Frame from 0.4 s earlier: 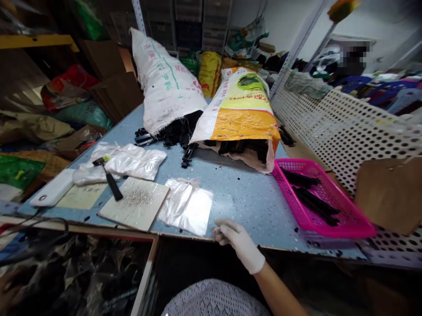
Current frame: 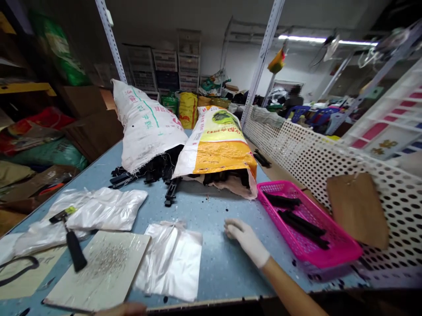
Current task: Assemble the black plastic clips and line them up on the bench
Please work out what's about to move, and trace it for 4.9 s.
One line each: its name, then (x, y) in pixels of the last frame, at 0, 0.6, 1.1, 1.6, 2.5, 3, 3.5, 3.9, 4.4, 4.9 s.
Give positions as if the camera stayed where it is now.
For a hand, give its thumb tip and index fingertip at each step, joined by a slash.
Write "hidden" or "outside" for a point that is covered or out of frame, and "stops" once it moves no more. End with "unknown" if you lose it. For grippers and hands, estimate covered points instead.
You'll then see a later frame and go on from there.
black plastic clip: (171, 192) (180, 192) (217, 244) (219, 271) (215, 267) (230, 258) (246, 246) stops
black plastic clip: hidden hidden hidden hidden hidden hidden (223, 236) (211, 250) (206, 257) (217, 248)

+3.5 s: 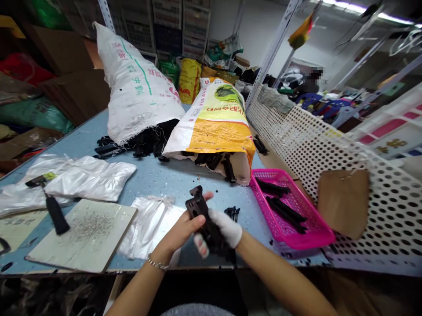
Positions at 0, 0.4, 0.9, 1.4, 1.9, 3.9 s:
black plastic clip: (206, 224) (180, 251) (178, 255) (199, 233) (227, 244) (227, 244)
black plastic clip: (228, 169) (228, 169) (228, 169) (228, 169) (224, 174) (218, 241)
left hand: (202, 214)/(204, 199) (196, 219)/(200, 222) (190, 207)/(197, 220) (204, 218)/(195, 209) (212, 214)/(208, 201) (200, 205)/(202, 198)
right hand: (210, 204)/(191, 217) (211, 215)/(207, 213) (192, 262)/(200, 254) (199, 254)/(207, 253) (223, 176)/(222, 181) unknown

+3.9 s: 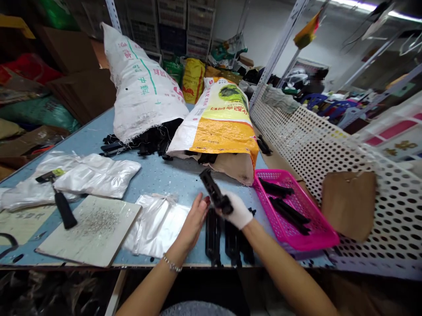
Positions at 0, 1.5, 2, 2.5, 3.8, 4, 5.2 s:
black plastic clip: (246, 246) (246, 246) (246, 246) hidden (253, 230) (251, 223) (243, 245)
black plastic clip: hidden hidden (221, 168) (199, 229) (194, 240) (188, 239) (193, 250)
left hand: (204, 204)/(206, 197) (207, 230)/(201, 213) (199, 218)/(198, 205) (211, 229)/(209, 219) (200, 227)/(201, 229) (193, 226)/(201, 236) (168, 231)/(175, 225)

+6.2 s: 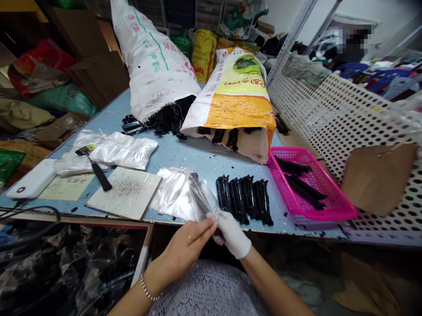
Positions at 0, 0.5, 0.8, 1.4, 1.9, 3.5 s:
black plastic clip: (237, 200) (237, 200) (237, 200) (237, 200) (237, 200) (218, 170)
black plastic clip: (224, 195) (225, 202) (216, 166) (224, 176) (210, 214) hidden
right hand: (208, 215)/(209, 223) (225, 186)/(214, 189) (227, 165)/(223, 161) (232, 183)/(229, 192) (219, 213)/(209, 227) (228, 176)/(229, 169)

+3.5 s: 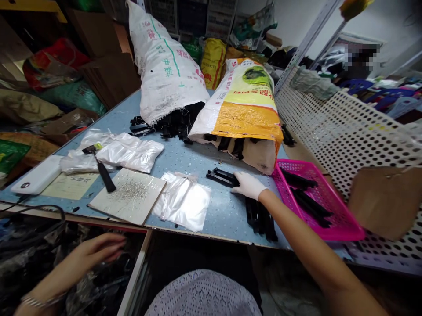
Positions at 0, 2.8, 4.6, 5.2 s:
black plastic clip: (268, 223) (268, 223) (268, 223) (246, 207)
black plastic clip: (254, 215) (227, 174) hidden hidden
right hand: (233, 185)/(233, 177) (235, 186)/(237, 180) (252, 224)/(236, 214) (260, 215)/(256, 198)

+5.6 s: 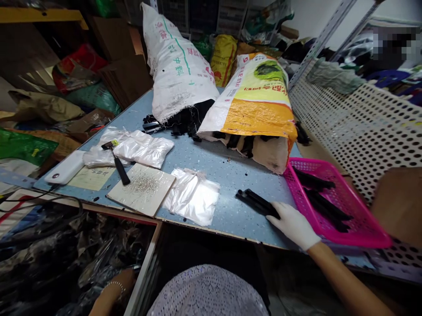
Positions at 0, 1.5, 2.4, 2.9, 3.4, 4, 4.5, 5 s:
black plastic clip: (258, 204) (228, 213) hidden hidden hidden hidden hidden hidden
black plastic clip: hidden hidden hidden hidden (250, 154) (235, 205) (237, 217) (225, 218)
left hand: (144, 271)/(141, 274) (207, 216)/(223, 202) (124, 250)/(126, 247) unknown
right hand: (269, 214)/(268, 205) (229, 211)/(222, 225) (215, 233)/(210, 229) (245, 180)/(242, 176) (253, 151)/(244, 159) (254, 186)/(251, 190) (255, 187)/(255, 204) (244, 203)/(249, 206)

